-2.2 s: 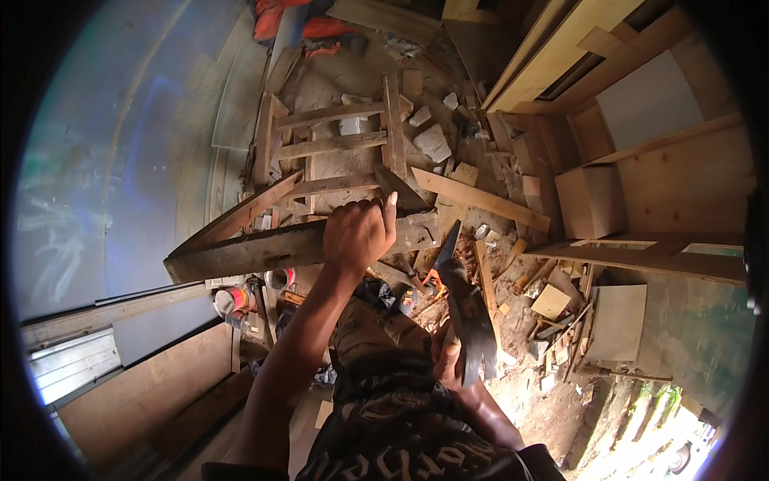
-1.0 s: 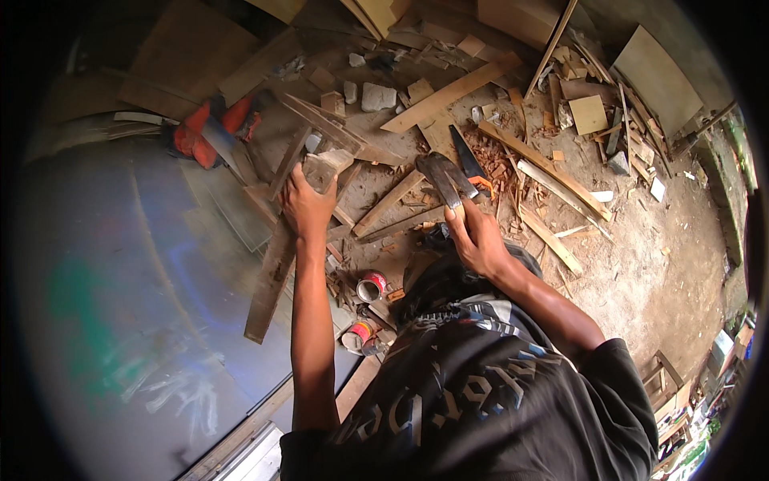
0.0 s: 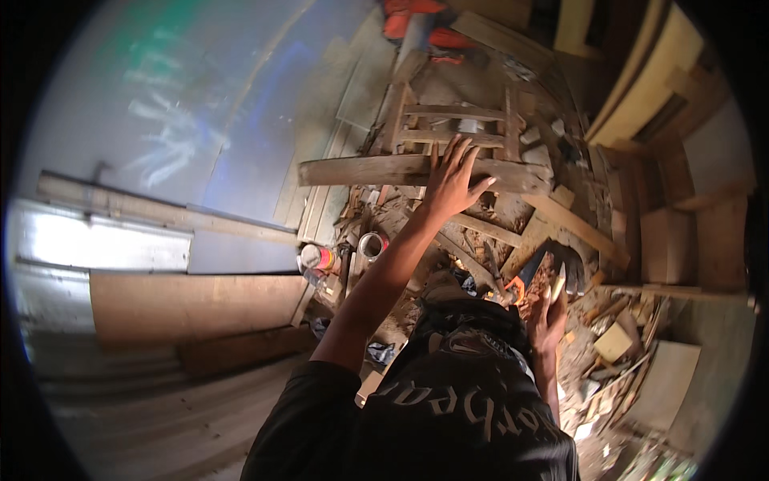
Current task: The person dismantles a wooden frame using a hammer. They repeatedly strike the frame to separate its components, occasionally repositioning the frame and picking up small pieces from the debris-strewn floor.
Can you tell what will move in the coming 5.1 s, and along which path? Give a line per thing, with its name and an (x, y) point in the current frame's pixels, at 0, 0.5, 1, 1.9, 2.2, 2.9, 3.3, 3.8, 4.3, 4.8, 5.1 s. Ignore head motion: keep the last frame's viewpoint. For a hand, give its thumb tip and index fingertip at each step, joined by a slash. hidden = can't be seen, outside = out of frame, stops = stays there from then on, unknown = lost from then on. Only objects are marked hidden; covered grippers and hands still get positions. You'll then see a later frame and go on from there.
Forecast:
claw hammer: (564, 274) (527, 263) (450, 236) (409, 193) (411, 199) (437, 229) (457, 240) (562, 245) (577, 238) (576, 259) (573, 254)
wooden frame with crossbeam: (415, 172) (415, 172) (398, 183) (403, 186) (403, 182) (402, 187) (411, 184) (423, 182) (423, 186) stops
left hand: (490, 182)/(475, 144) (294, 185)/(295, 182) (297, 180)/(321, 171) (294, 182)/(330, 165) (296, 183)/(331, 166) (296, 183)/(324, 175) (293, 171)/(297, 164) (511, 151)/(507, 142) (537, 190)/(523, 155) (519, 209)/(530, 174) (517, 210)/(531, 171)
right hand: (548, 288)/(540, 297) (509, 284)/(516, 267) (425, 262)/(438, 258) (382, 223)/(410, 232) (385, 227)/(410, 238) (410, 253)/(426, 245) (430, 252)/(441, 252) (541, 255)/(534, 259) (561, 249)/(553, 257) (558, 270)/(549, 281) (558, 263)/(547, 277)

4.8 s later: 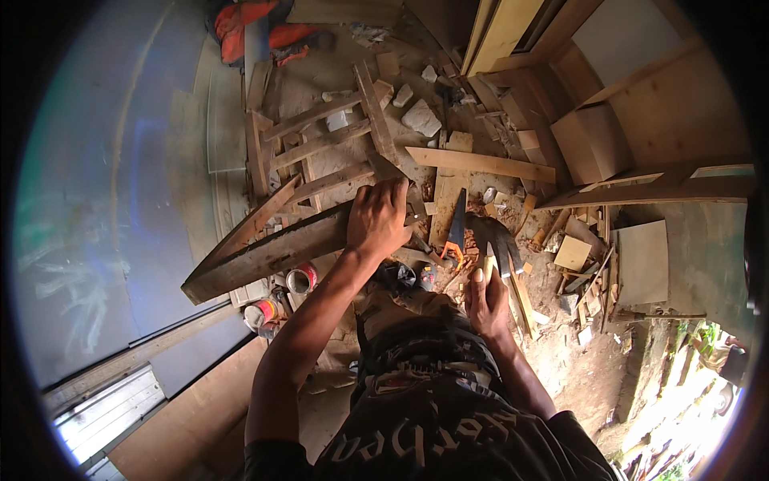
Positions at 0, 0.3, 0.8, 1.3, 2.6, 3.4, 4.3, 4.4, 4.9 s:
claw hammer: (493, 248) (486, 249) (481, 244) (471, 244) (468, 243) (457, 245) (457, 230) (466, 234) (484, 233)
left hand: (407, 221)/(402, 183) (406, 222)/(402, 177) (418, 215)/(403, 173) (385, 172)/(380, 187) (394, 175)/(392, 198) (390, 171)/(387, 192) stops
right hand: (475, 273)/(472, 280) (471, 271)/(466, 283) (467, 270)/(460, 281) (454, 276)/(451, 275) (454, 274)/(457, 254) (446, 276)/(446, 262) (447, 271)/(450, 244) (445, 279)/(448, 248) (460, 271)/(465, 239)

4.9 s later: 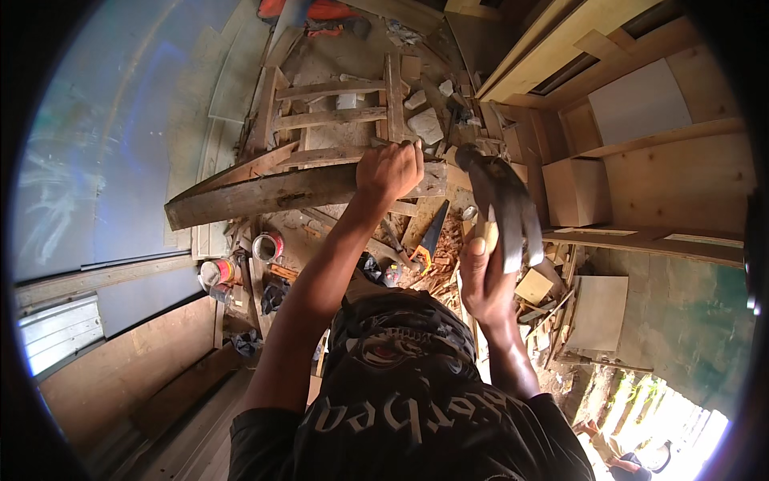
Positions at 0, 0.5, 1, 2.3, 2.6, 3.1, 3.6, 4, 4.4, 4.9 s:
claw hammer: (500, 214) (510, 240) (463, 220) (445, 270) (449, 219) (461, 217) (472, 223) (450, 214) (464, 220) (460, 210)
wooden frame with crossbeam: (303, 188) (306, 186) (303, 186) (291, 173) (277, 185) (296, 186) (303, 182) stops
left hand: (418, 146)/(402, 169) (419, 143)/(404, 167) (419, 145)/(404, 167) (393, 197)/(401, 151) (406, 191)/(401, 149) (419, 193)/(416, 157) (421, 186)/(415, 158) stops
right hand: (472, 242)/(480, 217) (461, 255)/(464, 243) (444, 240)/(455, 220) (440, 287)/(432, 294) (444, 242)/(447, 247) (456, 239)/(461, 247) (459, 244)/(465, 248) (441, 237)/(449, 250) (440, 238)/(447, 230) (451, 230)/(448, 247)

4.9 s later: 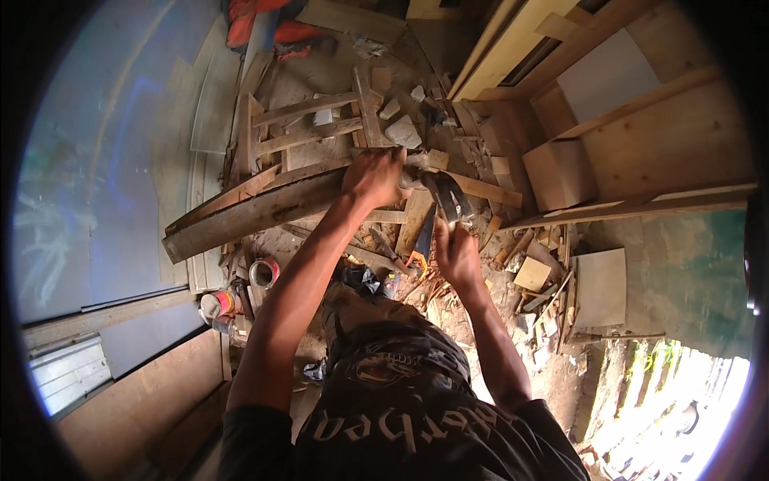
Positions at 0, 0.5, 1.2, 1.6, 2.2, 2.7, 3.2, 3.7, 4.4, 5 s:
claw hammer: (445, 202) (453, 197) (488, 203) (476, 186) (455, 186) (465, 193) (413, 232) (313, 252) (272, 228) (288, 235)
wooden frame with crossbeam: (292, 201) (285, 197) (287, 196) (285, 199) (280, 196) (288, 197) (286, 205) (291, 205) (282, 215) (285, 224)
left hand: (407, 184)/(396, 157) (401, 187)/(390, 154) (402, 180)/(392, 146) (403, 180)/(393, 148) (408, 185)/(402, 142) (175, 270)/(177, 255) (167, 245)/(181, 219) (165, 251)/(187, 221) (174, 239)/(184, 231) (182, 240)/(184, 244)
right hand: (439, 223)/(440, 240) (442, 216)/(446, 234) (452, 221)/(448, 214) (457, 210)/(448, 218) (445, 211)/(446, 219) (455, 203)/(451, 225) (399, 253)/(399, 264) (311, 275)/(311, 264) (269, 251)/(272, 244) (279, 256)/(285, 248)

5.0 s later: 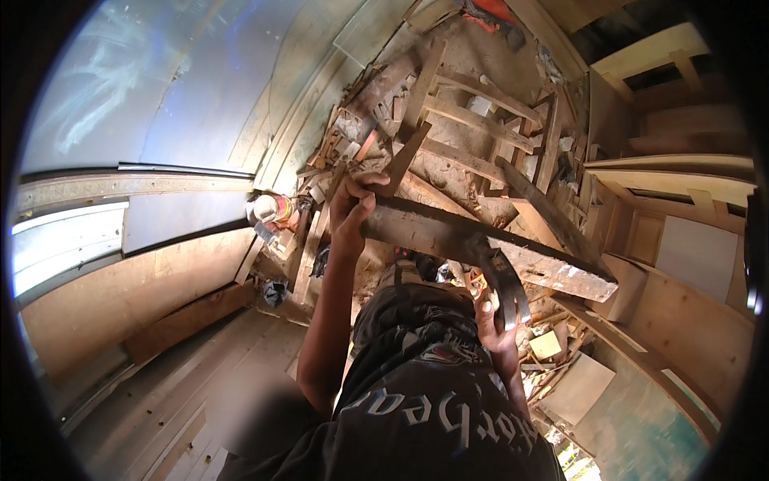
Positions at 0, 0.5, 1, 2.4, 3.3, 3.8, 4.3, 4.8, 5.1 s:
claw hammer: (500, 284) (516, 275) (517, 279) (528, 253) (528, 251) (525, 255) (514, 243) (514, 237) (516, 229)
wooden frame with crossbeam: (469, 240) (473, 251) (464, 261) (473, 232) (473, 232) (473, 239) (470, 232) (469, 220) (477, 219)
left hand: (372, 200)/(365, 201) (368, 180)/(389, 173) (350, 182)/(369, 179) (368, 182)/(376, 183) (356, 163)/(380, 184) (365, 181)/(376, 170) (345, 160)/(356, 172) (350, 156)/(357, 166) (349, 159)/(362, 157)
right hand: (483, 299)/(484, 289) (494, 291)/(488, 294) (498, 296)/(488, 300) (521, 270)/(497, 271) (521, 269)/(495, 272) (519, 274)/(495, 275) (508, 260)/(484, 270) (508, 254)/(484, 267) (510, 251)/(489, 265)

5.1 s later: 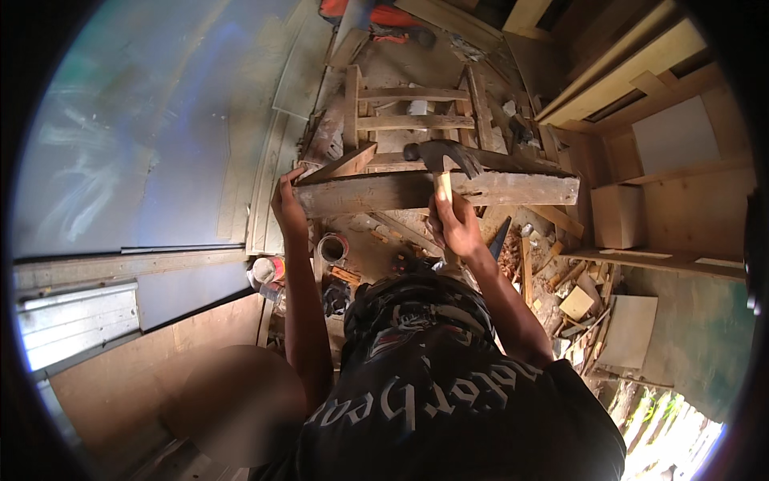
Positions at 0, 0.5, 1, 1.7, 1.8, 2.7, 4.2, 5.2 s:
claw hammer: (441, 171) (463, 237) (478, 279) (471, 283) (457, 278) (442, 269) (426, 259) (424, 259)
wooden frame with crossbeam: (421, 189) (437, 183) (532, 101) stops
black plastic bag: (408, 263) (408, 263) (408, 263) (408, 263) (408, 263) (436, 274) (380, 262) (376, 269)
left hand: (288, 175)/(300, 172) (292, 169)/(297, 163) (379, 299)/(378, 298) (429, 287)/(432, 289) (433, 282)/(435, 285) (428, 278)/(428, 276) (380, 267)/(376, 266) (371, 264)/(368, 262)
right hand: (443, 190)/(436, 215) (461, 262)/(457, 251) (483, 294)/(493, 289) (469, 291)/(482, 295) (456, 285)/(467, 290) (439, 273)/(444, 278) (425, 263)/(433, 266) (423, 264)/(430, 267)

